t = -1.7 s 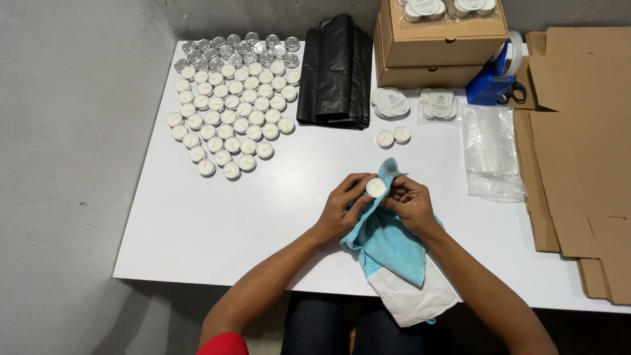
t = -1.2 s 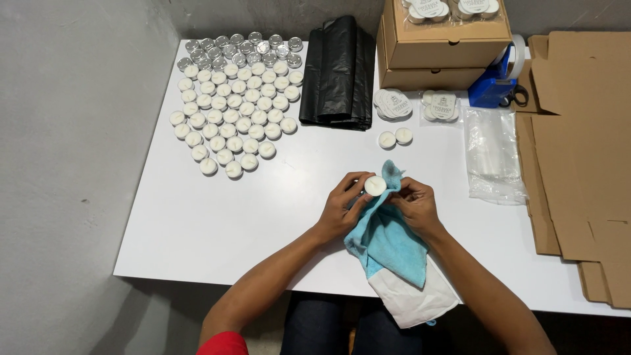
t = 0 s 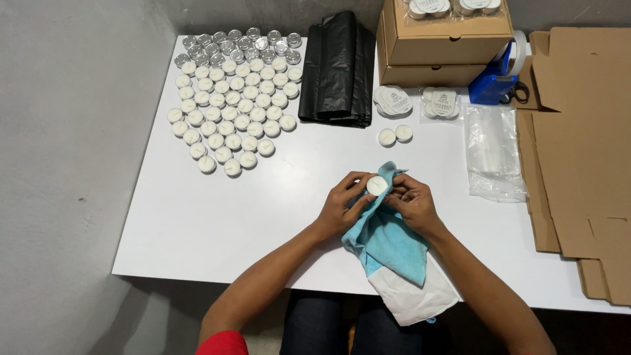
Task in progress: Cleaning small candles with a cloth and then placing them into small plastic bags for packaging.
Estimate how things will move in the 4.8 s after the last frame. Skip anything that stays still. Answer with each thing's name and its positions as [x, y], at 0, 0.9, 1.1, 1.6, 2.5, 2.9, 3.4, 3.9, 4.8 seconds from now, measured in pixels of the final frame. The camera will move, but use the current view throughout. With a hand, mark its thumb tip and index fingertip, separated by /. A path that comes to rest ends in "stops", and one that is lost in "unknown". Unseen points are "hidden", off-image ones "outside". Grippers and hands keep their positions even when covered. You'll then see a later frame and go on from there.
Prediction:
white tealight candle: [377, 185] [376, 186] [378, 186] [379, 187] [374, 182] [374, 182] [373, 182] [347, 151] [368, 137]
left hand: [373, 195]/[375, 172] [374, 196]/[376, 172] [373, 195]/[375, 172] [376, 197]/[377, 174] [374, 192]/[371, 172] [373, 191]/[371, 170] [372, 192]/[369, 171] [348, 159]/[340, 143] [329, 158]/[316, 146]
right hand: [383, 196]/[388, 185] [380, 198]/[387, 186] [384, 197]/[388, 186] [382, 196]/[386, 188] [380, 193]/[378, 181] [379, 191]/[378, 182] [378, 189]/[378, 183] [397, 177]/[392, 178] [404, 176]/[400, 159]

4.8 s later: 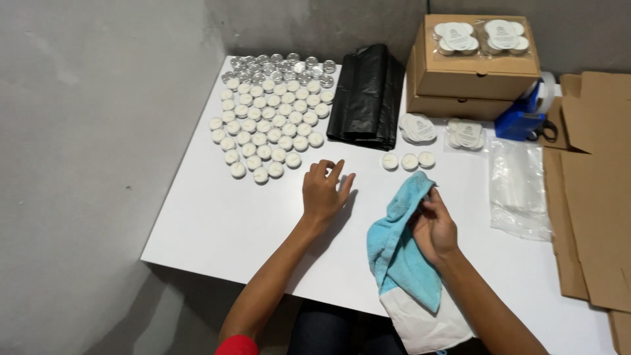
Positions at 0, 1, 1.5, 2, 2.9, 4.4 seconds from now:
white tealight candle: [293, 159] [298, 162] [397, 190] [378, 181] [396, 201] [395, 200]
left hand: [353, 176]/[341, 164] [303, 167]/[288, 162] [396, 200]/[395, 181] [374, 190]/[372, 168] [396, 214]/[390, 191] [394, 213]/[390, 189]
right hand: [424, 201]/[421, 184] [415, 207]/[414, 190] [409, 204]/[407, 185] [411, 203]/[407, 191] [415, 204]/[407, 200] [405, 210]/[411, 200]

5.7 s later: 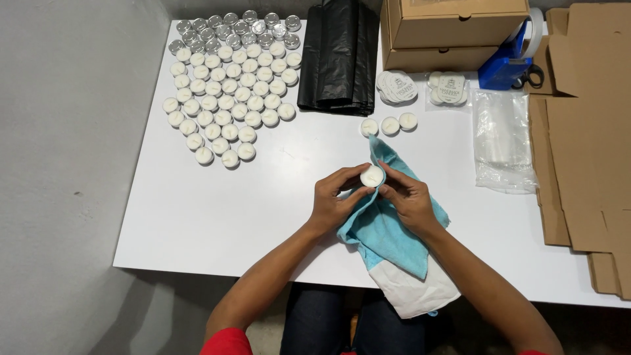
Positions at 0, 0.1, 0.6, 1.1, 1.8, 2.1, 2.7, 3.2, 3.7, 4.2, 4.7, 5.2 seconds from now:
right hand: [378, 186]/[379, 163] [379, 187]/[380, 165] [386, 188]/[383, 171] [381, 190]/[382, 172] [385, 192]/[385, 176] [384, 190]/[384, 178] [386, 192]/[383, 173] [379, 187]/[381, 164] [386, 183]/[381, 164] [383, 188]/[381, 164] [382, 192]/[383, 171] [382, 194]/[381, 170]

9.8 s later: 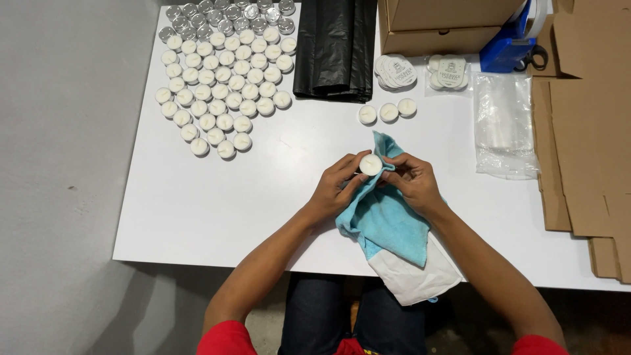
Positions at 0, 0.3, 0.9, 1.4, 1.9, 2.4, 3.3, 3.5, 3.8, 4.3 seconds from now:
right hand: [382, 174]/[382, 164] [383, 174]/[383, 163] [381, 174]/[381, 164] [377, 176]/[383, 154] [376, 173]/[375, 149] [379, 172]/[379, 144] [380, 172]/[378, 159] [376, 177]/[374, 156] [375, 176]/[374, 155] [380, 174]/[379, 162]

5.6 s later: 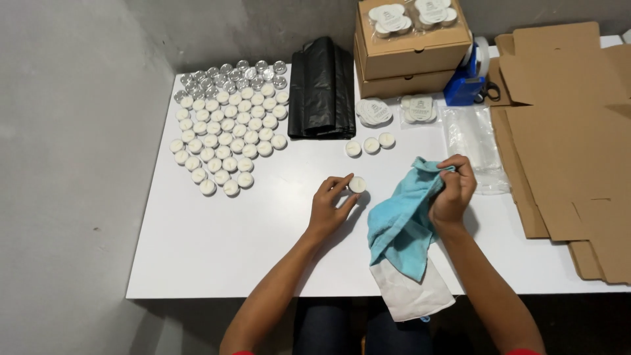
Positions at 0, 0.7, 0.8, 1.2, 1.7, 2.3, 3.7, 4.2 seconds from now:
blue and white cloth: [407, 239] [414, 253] [411, 249] [466, 239] [591, 224] stops
white tealight candle: [357, 184] [358, 167] stops
left hand: [358, 195]/[351, 173] [364, 179]/[354, 164] [370, 181]/[356, 163] [358, 176]/[351, 170] [357, 178]/[355, 176] [387, 186]/[387, 176] [466, 171]/[465, 152] [468, 168]/[464, 149]
right hand: [444, 172]/[441, 172] [394, 268]/[404, 227] [402, 257]/[406, 236] [479, 239]/[486, 227] [603, 214]/[611, 209] [490, 207]/[487, 201] [483, 172]/[482, 172] [483, 176]/[481, 173]

